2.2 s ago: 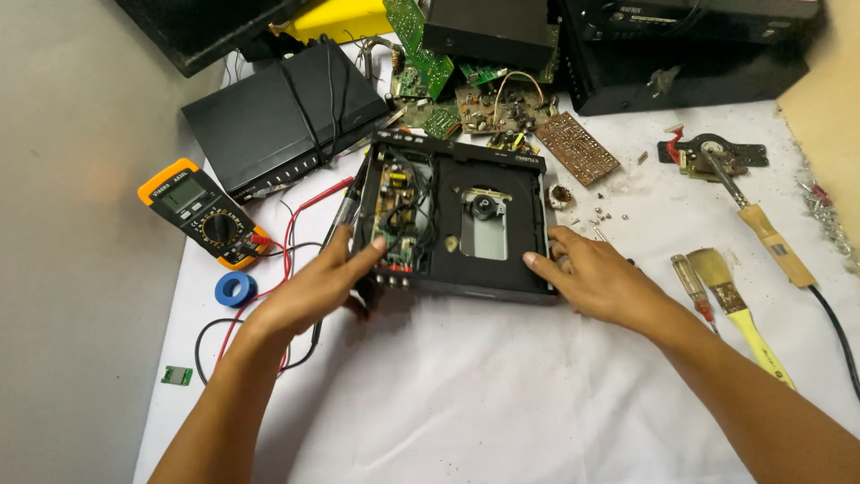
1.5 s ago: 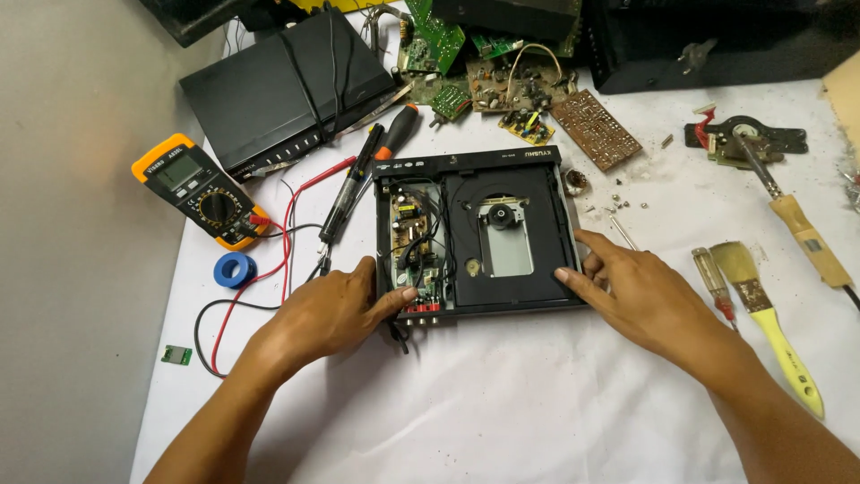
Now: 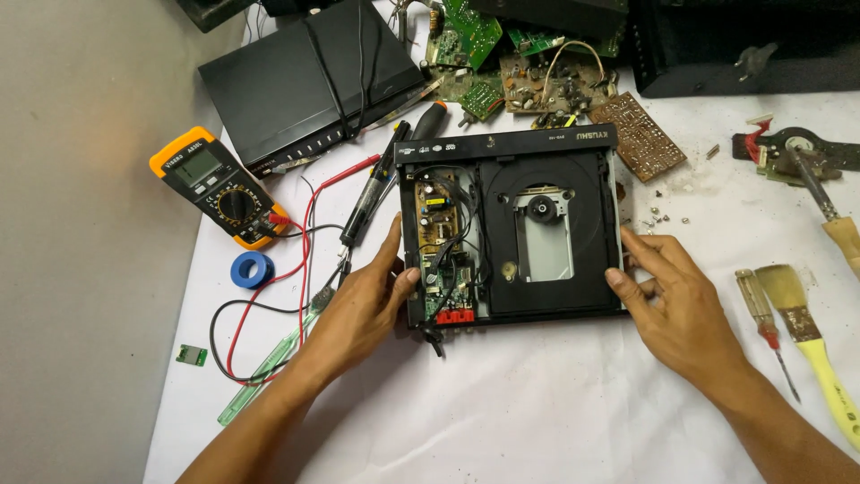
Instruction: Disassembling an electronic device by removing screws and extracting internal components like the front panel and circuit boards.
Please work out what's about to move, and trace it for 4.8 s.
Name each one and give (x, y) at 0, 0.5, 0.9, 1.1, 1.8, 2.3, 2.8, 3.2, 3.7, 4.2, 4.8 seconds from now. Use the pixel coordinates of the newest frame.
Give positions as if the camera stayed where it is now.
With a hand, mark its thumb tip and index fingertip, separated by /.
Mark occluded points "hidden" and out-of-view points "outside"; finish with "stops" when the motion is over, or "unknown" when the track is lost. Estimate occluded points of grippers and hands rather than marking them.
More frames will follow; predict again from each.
open DVD player chassis: (511, 226) (511, 225) (507, 229) (507, 228) (570, 184) (500, 160) (493, 163) (486, 165) (478, 159) (476, 155) (472, 154)
stubby black-handled screwdriver: (689, 277) (689, 277) (689, 277) (689, 277) (689, 277) (689, 277) (687, 279) (668, 258) (593, 232) (591, 220) (592, 221)
left hand: (415, 272)/(400, 209) (415, 272)/(400, 212) (412, 271)/(397, 213) (411, 268)/(397, 214) (468, 260)/(492, 237) (330, 171)/(400, 76) (457, 139)/(448, 94) (480, 152)/(474, 57) (468, 136)/(472, 43) (458, 127)/(458, 36) (454, 128)/(456, 34)
right hand: (615, 274)/(620, 227) (614, 276)/(623, 230) (610, 277)/(617, 232) (610, 280)/(619, 229) (574, 313)/(628, 168) (407, 240)/(448, 139) (667, 295)/(693, 263) (656, 258)/(645, 240) (574, 223)/(553, 195) (572, 214)/(554, 186) (573, 213)/(554, 184)

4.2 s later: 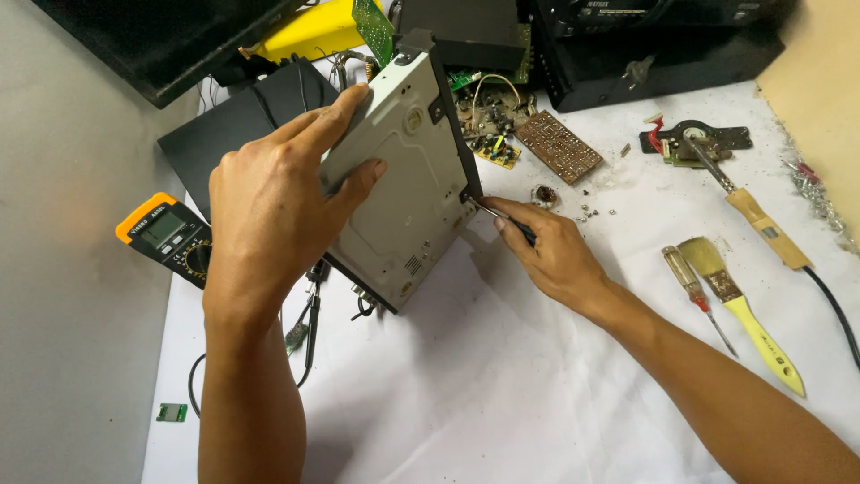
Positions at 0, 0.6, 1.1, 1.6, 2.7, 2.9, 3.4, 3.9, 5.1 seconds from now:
stubby black-handled screwdriver: (513, 223) (514, 223) (511, 220) (494, 212) (494, 208) (502, 209) (503, 213) (497, 210) (505, 207)
left hand: (376, 161)/(362, 89) (374, 162)/(361, 88) (377, 169)/(364, 91) (369, 164)/(356, 88) (359, 157)/(344, 84) (358, 156)/(343, 85) (362, 157)/(345, 85) (359, 157)/(342, 86) (356, 155)/(338, 85)
right hand: (500, 221)/(485, 199) (500, 219)/(484, 197) (496, 217)/(485, 206) (493, 218)/(502, 213) (492, 211)/(506, 213) (498, 205)/(487, 210) (506, 206)/(490, 216) (473, 229)/(495, 188) (491, 211)/(489, 198)

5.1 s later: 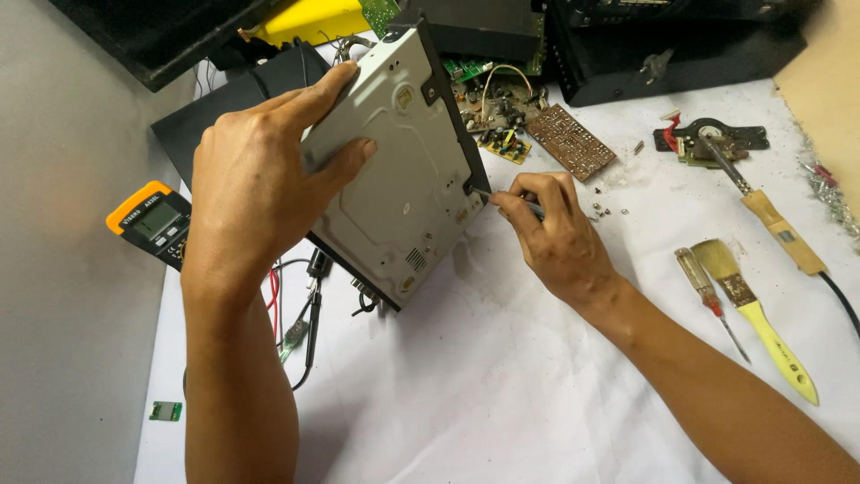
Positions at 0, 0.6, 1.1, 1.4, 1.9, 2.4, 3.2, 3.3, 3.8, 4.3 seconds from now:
right hand: (501, 207)/(501, 194) (504, 206)/(511, 196) (500, 207)/(514, 198) (487, 222)/(504, 181) (503, 206)/(515, 205) (483, 222)/(494, 191) (505, 194)/(502, 194) (499, 193)/(496, 194) (523, 188)/(484, 187) (513, 203)/(483, 213)

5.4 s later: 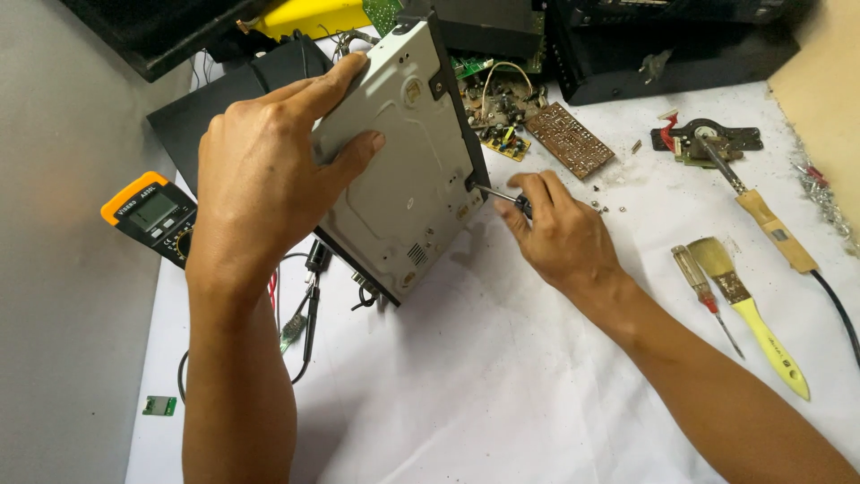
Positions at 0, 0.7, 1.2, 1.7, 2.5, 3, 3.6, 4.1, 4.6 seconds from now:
stubby black-handled screwdriver: (519, 203) (524, 198) (507, 190) (496, 188) (497, 197) (518, 192) (585, 176) (532, 127) (528, 124)
left hand: (373, 136)/(358, 61) (368, 137)/(352, 60) (365, 136)/(349, 62) (367, 136)/(352, 63) (368, 137)/(352, 60) (366, 137)/(350, 59) (390, 147)/(381, 68) stops
right hand: (496, 208)/(515, 189) (502, 185)/(499, 184) (479, 184)/(494, 182) (470, 189)/(478, 175) (469, 197)/(476, 174) (502, 189)/(503, 173) (558, 178)/(561, 153) (507, 120)/(503, 108) (504, 116)/(499, 105)

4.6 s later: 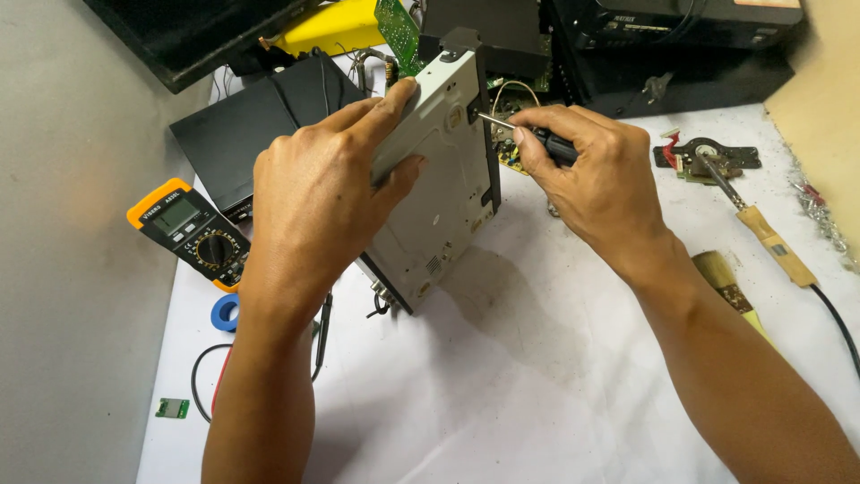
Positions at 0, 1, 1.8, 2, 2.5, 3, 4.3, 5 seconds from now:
stubby black-handled screwdriver: (543, 138) (521, 129) (532, 129) (534, 123) (537, 122) (523, 130) stops
right hand: (520, 130)/(516, 121) (492, 137)/(508, 120) (504, 123)/(534, 122) (483, 143)/(531, 87) (507, 121)/(539, 108) (517, 130)/(515, 114) (516, 132)/(517, 120) (523, 126)/(522, 123)

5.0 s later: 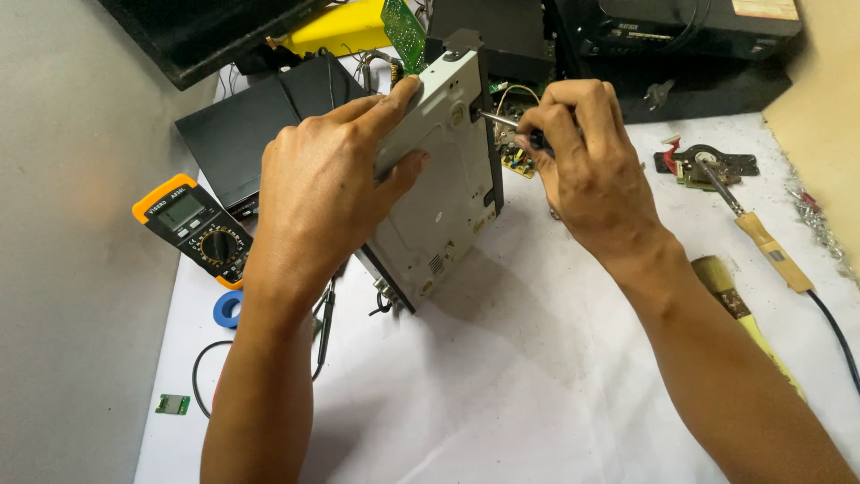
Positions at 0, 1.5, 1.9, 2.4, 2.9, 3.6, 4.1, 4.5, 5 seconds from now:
open DVD player chassis: (433, 181) (428, 181) (430, 181) (465, 193) (471, 255) (478, 266) stops
stubby black-handled screwdriver: (529, 133) (515, 118) (580, 175) (631, 209) (603, 253) (573, 259) (574, 271) (573, 263) (590, 254)
left hand: (416, 156)/(411, 85) (417, 155)/(409, 81) (417, 158)/(409, 83) (460, 213)/(425, 153) (492, 319)/(495, 303) (475, 355)/(502, 326) (465, 351)/(499, 323) (506, 384)/(496, 317) (388, 261)/(318, 234)
right hand: (530, 127)/(530, 124) (479, 111)/(490, 103) (562, 177)/(564, 168) (604, 202)/(602, 208) (588, 209)/(533, 226) (546, 273)/(537, 236) (544, 286)/(536, 235) (543, 279)/(532, 231) (555, 269)/(544, 214)

